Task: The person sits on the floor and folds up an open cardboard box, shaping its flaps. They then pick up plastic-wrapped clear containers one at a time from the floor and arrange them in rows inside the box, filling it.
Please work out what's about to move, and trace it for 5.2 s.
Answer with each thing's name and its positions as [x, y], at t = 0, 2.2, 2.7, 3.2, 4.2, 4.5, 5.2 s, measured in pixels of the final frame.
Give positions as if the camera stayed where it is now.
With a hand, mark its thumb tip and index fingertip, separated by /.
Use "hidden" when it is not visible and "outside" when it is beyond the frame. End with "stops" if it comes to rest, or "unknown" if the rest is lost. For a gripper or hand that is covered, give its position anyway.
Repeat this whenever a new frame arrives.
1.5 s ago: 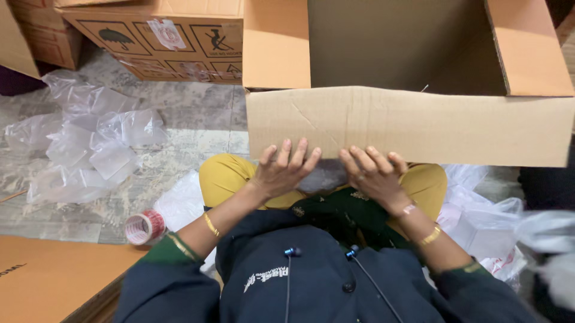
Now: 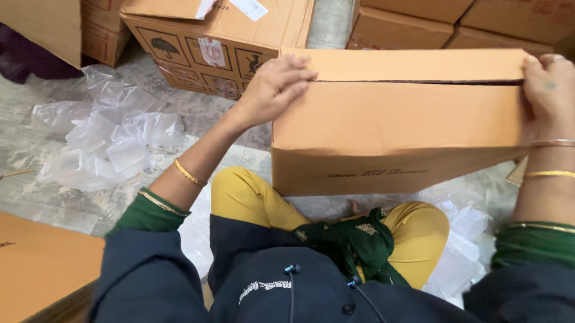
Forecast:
red printed tape roll: [142, 226] [142, 226] [144, 220] [436, 29] [432, 70] [411, 75] [432, 76]
left hand: [304, 87]/[312, 73] [214, 143]/[212, 137] [162, 203]/[154, 211] [421, 35]/[430, 33] [409, 79]/[419, 75] [403, 69]/[400, 69] [400, 66]/[394, 75]

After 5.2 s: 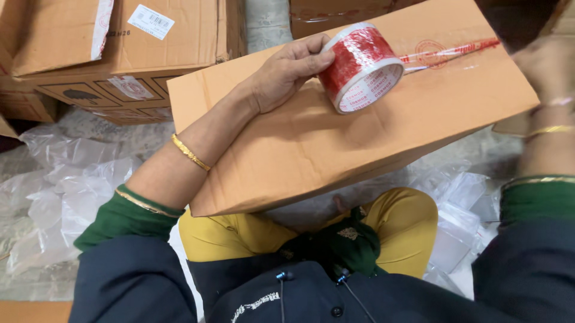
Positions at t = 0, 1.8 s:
brown cardboard box: [350, 112] [344, 102]
red printed tape roll: [361, 67] [188, 171]
left hand: [330, 54]/[329, 64] [220, 142]/[213, 147]
right hand: [509, 42]/[509, 54] [407, 29]/outside

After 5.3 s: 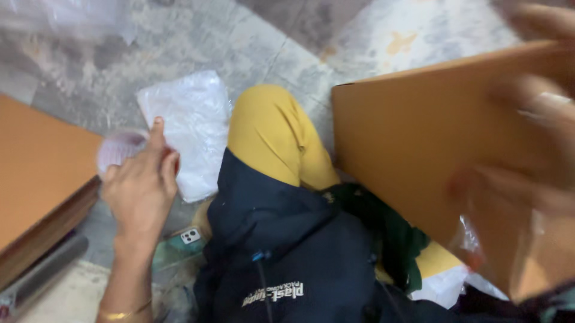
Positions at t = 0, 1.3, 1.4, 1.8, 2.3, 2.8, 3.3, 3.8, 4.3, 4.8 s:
brown cardboard box: [458, 153] outside outside outside outside outside [574, 121] [546, 100] [531, 71] [506, 53]
red printed tape roll: [124, 154] [174, 186] stops
left hand: [172, 157]/[160, 126] [421, 149]/[442, 139] [352, 145]/[367, 137] [310, 128]/[329, 91] [447, 153]/[481, 148] [413, 90]/[526, 81] [399, 132]/[415, 127] [370, 124]/[395, 118] [352, 121]/[370, 100] [381, 81]/[402, 62]
right hand: [446, 193]/[471, 99] [534, 135]/[530, 127] [525, 122]/[516, 108] outside outside [477, 128]/[504, 146] [513, 170]/[517, 176] [526, 174]/[548, 184] [433, 177]/[478, 172] [457, 128]/[494, 118]

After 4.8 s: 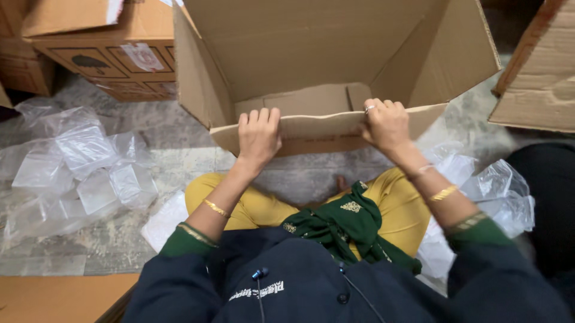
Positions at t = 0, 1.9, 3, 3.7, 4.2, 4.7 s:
brown cardboard box: [328, 76] [331, 107] [338, 108] [288, 120] [329, 109] [325, 100]
left hand: [279, 134]/[275, 118] [303, 160]/[280, 162] [300, 168]/[280, 174] [266, 161]/[251, 161] [290, 162]/[274, 163] [303, 164]/[283, 168]

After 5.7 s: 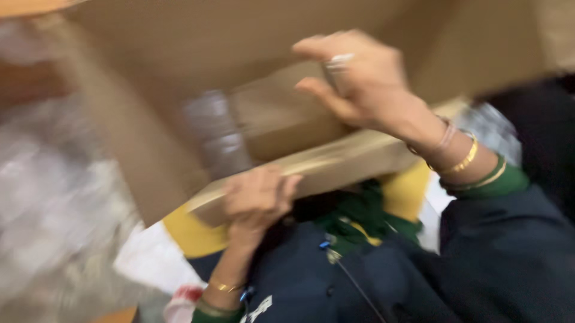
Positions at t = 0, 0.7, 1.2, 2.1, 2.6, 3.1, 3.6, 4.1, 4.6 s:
brown cardboard box: [287, 94] [268, 82] [260, 87] [320, 77] [320, 71] [325, 71] [322, 69] [299, 85] [301, 76]
plastic-wrapped clear container: hidden hidden hidden hidden hidden hidden [303, 93] [299, 110] [262, 99]
left hand: [295, 173]/[273, 175] [240, 161]/[223, 162] [245, 161]/[230, 160] [281, 150]/[261, 153] [283, 147]/[264, 152] [292, 149]/[271, 155] [313, 159]/[290, 163] [325, 169]/[300, 172] [319, 165]/[294, 165]
right hand: [316, 89]/[314, 59] [437, 153]/[493, 119] [430, 135]/[429, 96] [437, 119]/[442, 121] [421, 146]/[446, 130] unknown

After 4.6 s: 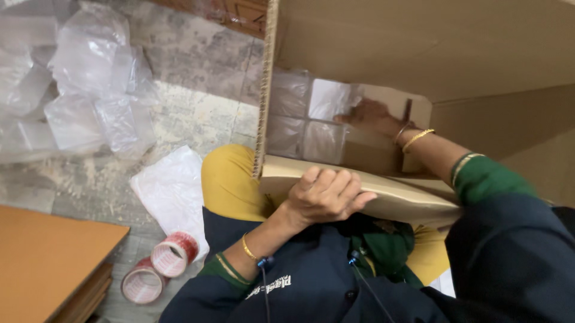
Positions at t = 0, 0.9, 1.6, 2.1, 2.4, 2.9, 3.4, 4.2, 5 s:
brown cardboard box: [404, 103] [355, 115] [345, 104] [356, 106] [366, 117] [397, 121] [383, 120] [383, 122] [356, 108]
plastic-wrapped clear container: hidden hidden hidden [497, 210] [493, 181] [478, 88] [360, 132] [363, 150] [363, 150]
plastic-wrapped clear container: hidden hidden hidden [457, 228] [450, 198] [433, 123] [377, 152] [361, 114] [378, 116]
left hand: [373, 191]/[348, 179] [299, 152]/[280, 145] [303, 148]/[285, 140] [311, 155]/[294, 147] [323, 160]/[306, 151] [347, 179]/[329, 166] [365, 198]/[344, 183] [362, 198]/[341, 183] [303, 159]/[285, 148]
right hand: [334, 119]/[354, 118] [406, 274]/[438, 252] [452, 251]/[452, 220] [448, 252]/[470, 229] unknown

